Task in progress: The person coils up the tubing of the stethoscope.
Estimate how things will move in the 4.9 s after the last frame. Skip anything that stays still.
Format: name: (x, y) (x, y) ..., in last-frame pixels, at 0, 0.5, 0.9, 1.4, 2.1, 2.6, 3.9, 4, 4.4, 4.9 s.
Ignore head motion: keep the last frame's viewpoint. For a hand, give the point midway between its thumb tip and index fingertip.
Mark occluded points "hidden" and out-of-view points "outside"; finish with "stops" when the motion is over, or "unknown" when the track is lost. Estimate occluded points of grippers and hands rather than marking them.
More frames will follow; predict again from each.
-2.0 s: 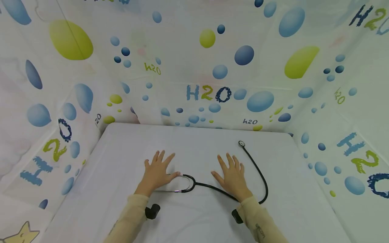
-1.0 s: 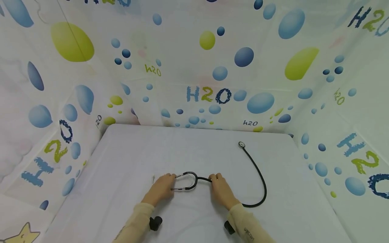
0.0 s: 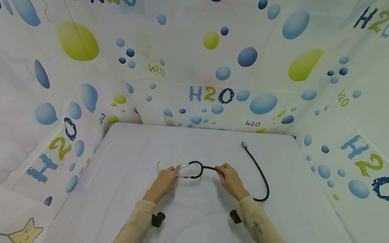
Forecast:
black stethoscope: (203, 167) (206, 168) (204, 167) (204, 164) (203, 167) (205, 180) (205, 176) (205, 175) (200, 168) (201, 165)
left hand: (174, 172) (181, 169) (181, 169) (181, 169) (186, 174) (190, 180) (190, 179) (190, 178) (184, 171) (186, 167)
right hand: (211, 170) (205, 179) (201, 183) (208, 179) (195, 183) (190, 174) (203, 160) (203, 162) (202, 177) (195, 187)

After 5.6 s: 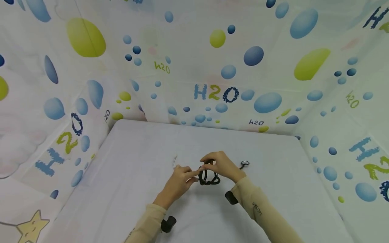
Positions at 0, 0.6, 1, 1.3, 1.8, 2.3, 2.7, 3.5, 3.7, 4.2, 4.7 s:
black stethoscope: (208, 177) (211, 178) (212, 176) (207, 168) (202, 166) (201, 168) (200, 172) (211, 180) (211, 177) (203, 166) (202, 162)
left hand: (195, 177) (198, 179) (197, 177) (193, 170) (189, 168) (190, 170) (191, 174) (197, 181) (197, 179) (189, 168) (189, 165)
right hand: (196, 166) (201, 167) (204, 164) (201, 170) (201, 185) (198, 183) (199, 180) (203, 167) (204, 165) (201, 181) (199, 179)

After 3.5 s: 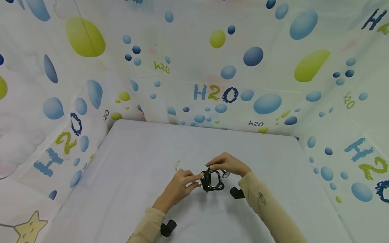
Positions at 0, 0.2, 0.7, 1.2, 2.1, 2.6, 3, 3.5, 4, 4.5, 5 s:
black stethoscope: (211, 180) (211, 177) (203, 166) (202, 163) (205, 169) (206, 171) (204, 169) (202, 169) (202, 168) (204, 172) (205, 170)
left hand: (197, 181) (197, 179) (189, 169) (189, 165) (192, 172) (194, 173) (192, 172) (190, 171) (190, 171) (191, 174) (193, 172)
right hand: (203, 167) (204, 165) (201, 181) (199, 179) (205, 164) (205, 166) (203, 166) (201, 164) (201, 164) (204, 167) (206, 167)

